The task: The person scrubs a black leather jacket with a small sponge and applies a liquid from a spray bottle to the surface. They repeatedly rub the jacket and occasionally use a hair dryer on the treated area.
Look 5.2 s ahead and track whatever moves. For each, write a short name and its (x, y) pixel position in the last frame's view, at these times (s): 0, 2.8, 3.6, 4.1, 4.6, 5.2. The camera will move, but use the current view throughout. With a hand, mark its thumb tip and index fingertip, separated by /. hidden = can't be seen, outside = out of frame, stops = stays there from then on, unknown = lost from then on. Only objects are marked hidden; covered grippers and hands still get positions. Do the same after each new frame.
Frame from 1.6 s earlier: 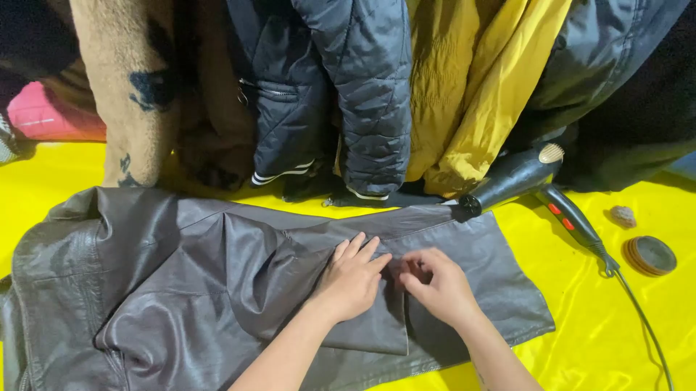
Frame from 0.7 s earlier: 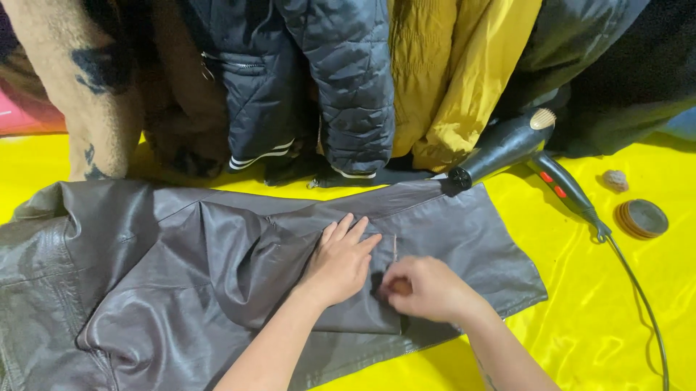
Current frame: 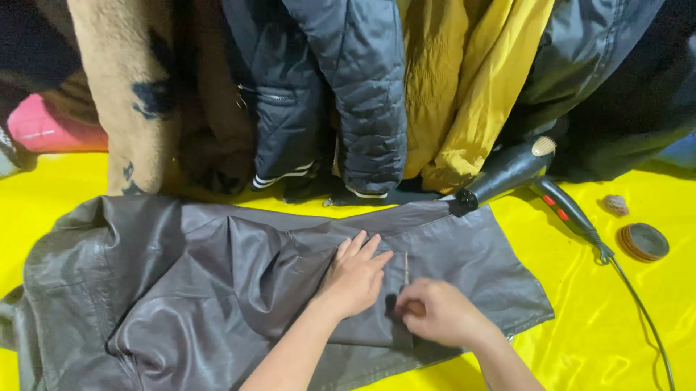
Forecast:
orange-brown sponge: (412, 308) (420, 317) (435, 260) (428, 236) (402, 262) (413, 251)
left hand: (379, 272)/(390, 254) (380, 274)/(381, 255) (395, 268)/(382, 255) (395, 263)/(396, 252) (384, 265)/(388, 259) (392, 261)/(393, 257)
right hand: (411, 316)/(398, 313) outside (429, 279)/(428, 254) (428, 237)/(438, 215) (404, 275)/(397, 249) (407, 267)/(410, 249)

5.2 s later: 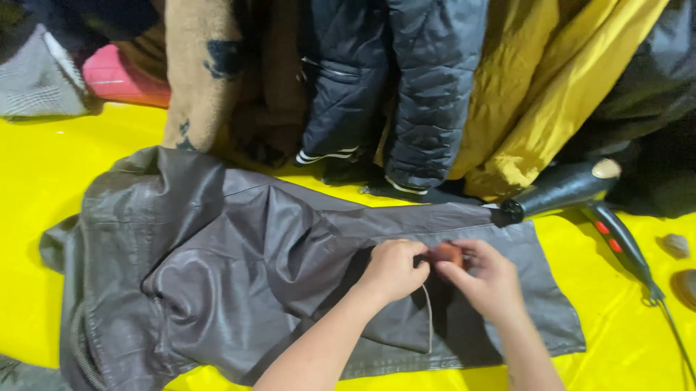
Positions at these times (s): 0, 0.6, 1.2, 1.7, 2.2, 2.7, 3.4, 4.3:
orange-brown sponge: (447, 256) (448, 286) (441, 263) (461, 251) (433, 269) (433, 265) (435, 280) (437, 282)
dark leather jacket: (291, 277) (282, 267) (284, 263) (279, 262) (274, 259) stops
left hand: (426, 262)/(426, 258) (421, 249)/(425, 246) (428, 249)/(430, 246) (423, 251)/(425, 238) (410, 252)/(421, 234) (415, 247)/(420, 230) (411, 256)/(412, 232) (415, 252)/(409, 234)
right hand: (440, 271)/(446, 253) (444, 296)/(452, 292) (438, 272)/(448, 279) (453, 268)/(466, 243) (446, 273)/(429, 264) (438, 274)/(428, 256) (436, 290)/(423, 280) (551, 209)/(556, 217)

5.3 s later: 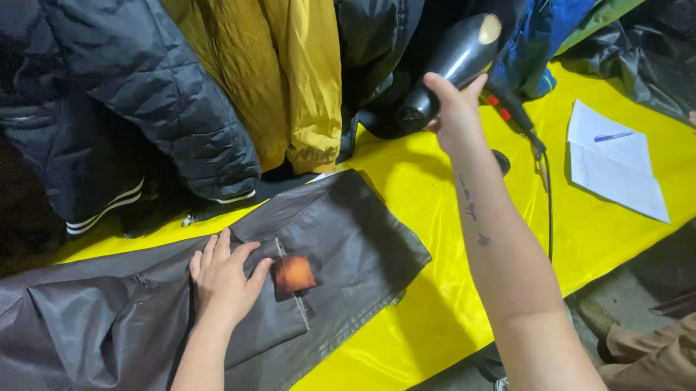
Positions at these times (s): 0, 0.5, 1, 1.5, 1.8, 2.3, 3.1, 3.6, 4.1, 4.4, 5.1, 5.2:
black hair dryer: (462, 63) (397, 116) (383, 126) stops
small white spray bottle: (324, 176) (324, 176) (324, 176) (318, 183) (338, 171) (323, 238) (325, 237) (331, 231) (326, 233) (324, 245) (305, 261) (306, 259)
left hand: (267, 260)/(257, 246) (269, 259)/(257, 247) (275, 259)/(260, 245) (276, 259)/(264, 244) (276, 259)/(265, 242) (273, 259)/(264, 240) (272, 258)/(262, 239) (270, 258)/(261, 238) (272, 260)/(259, 240) (269, 261)/(258, 242) (308, 288)/(298, 259) (294, 276)/(291, 265)
right hand: (425, 76)/(481, 75) (368, 112)/(406, 119) (322, 181)/(333, 162) (315, 191)/(320, 177) (326, 181)/(339, 171) (317, 245)/(308, 227) (318, 247)/(311, 223) (324, 245)/(321, 216) (325, 247)/(316, 214) (317, 259)/(311, 233) (304, 270)/(292, 262) (308, 266)/(291, 258)

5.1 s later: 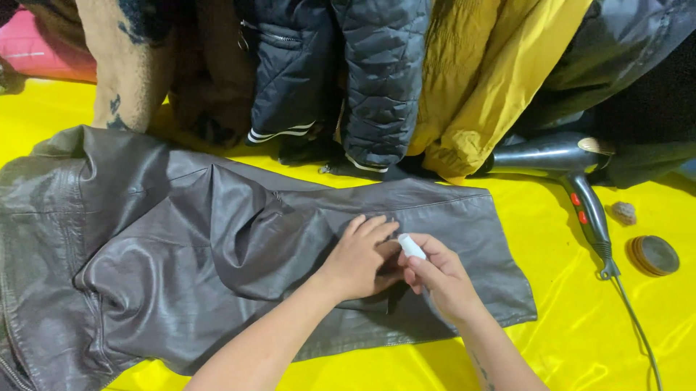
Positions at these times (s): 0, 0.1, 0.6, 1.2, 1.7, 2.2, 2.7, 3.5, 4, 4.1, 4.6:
orange-brown sponge: (389, 257) (384, 255) (353, 209) (358, 210) (358, 211) (359, 210) (359, 207) (359, 209) (363, 220) (365, 222) (369, 223)
small white spray bottle: (412, 249) (413, 248) (427, 236) (415, 233) (415, 242) (425, 268) (425, 244) (426, 234) (414, 241) (412, 237) (410, 247)
left hand: (401, 274)/(403, 245) (396, 257)/(397, 246) (360, 220)/(369, 219) (380, 251)/(376, 224) (375, 249)/(375, 224) (377, 246)/(378, 220) (377, 241)/(377, 218) (359, 231)/(374, 222) (359, 228)/(376, 224) (361, 227)/(377, 218) (370, 221)/(377, 217)
right hand: (410, 257)/(399, 244) (414, 255)/(399, 241) (423, 249)/(424, 224) (407, 241)/(407, 214) (407, 247)/(403, 227) (416, 277)/(409, 260) (418, 253)/(415, 234) (415, 242)/(418, 217) (408, 244)/(403, 227) (407, 244)/(401, 226) (405, 251)/(397, 234)

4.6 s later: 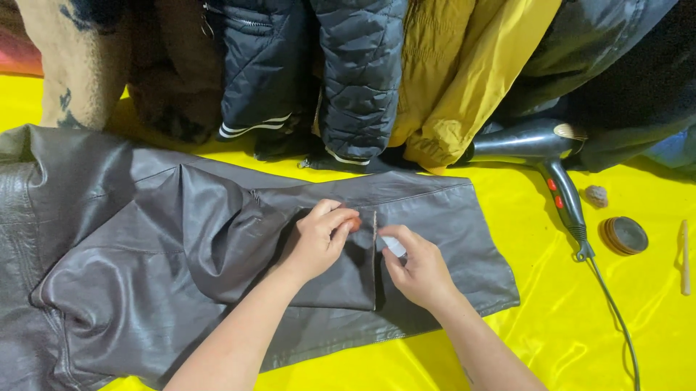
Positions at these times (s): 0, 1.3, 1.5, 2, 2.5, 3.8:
orange-brown sponge: (349, 223) (351, 224) (351, 224) (347, 226) (350, 229) (363, 229)
small white spray bottle: (393, 245) (391, 249) (399, 242) (399, 239) (401, 241) (430, 213)
left hand: (350, 220)/(357, 215) (352, 223)/(358, 218) (353, 223)/(358, 218) (357, 230)/(358, 219) (358, 243)/(362, 216) (372, 250)/(361, 216)
right hand: (387, 250)/(378, 232) (385, 255)/(375, 238) (391, 246)/(386, 227) (393, 241)/(390, 223) (392, 243)/(384, 226) (423, 228)/(439, 192)

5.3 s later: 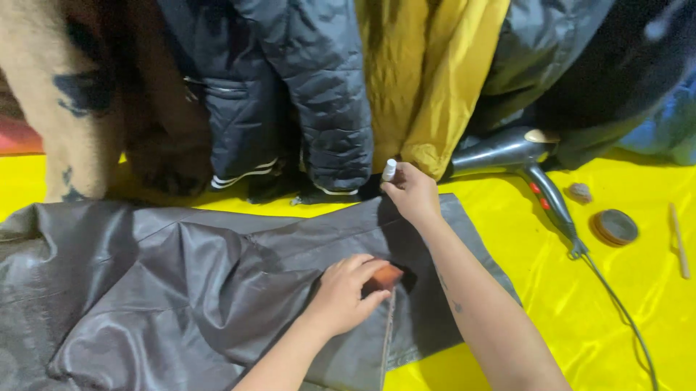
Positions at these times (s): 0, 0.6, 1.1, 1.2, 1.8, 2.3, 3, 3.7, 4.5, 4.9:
orange-brown sponge: (384, 276) (365, 264) (396, 258) (397, 262) (392, 260) (388, 263) (386, 269) (385, 278) (382, 320) (385, 271)
small white spray bottle: (389, 173) (388, 194) stops
dark leather jacket: (212, 304) (212, 304) (195, 318) (198, 319) (200, 304) (210, 302) (211, 296) (212, 297) stops
left hand: (388, 292)/(387, 263) (371, 285)/(359, 235) (378, 280)/(375, 273) (377, 282)/(375, 279) (368, 257)/(373, 250) (367, 262)/(367, 255) (360, 259)/(361, 255) stops
right hand: (387, 187)/(392, 171) (362, 281)/(363, 251) (399, 272)/(401, 249) (398, 281)/(400, 259) (390, 272)/(389, 247) (385, 274)/(385, 257) (377, 281)/(377, 255) (377, 294)/(377, 272) (381, 332)/(372, 320) (379, 283)/(380, 265)

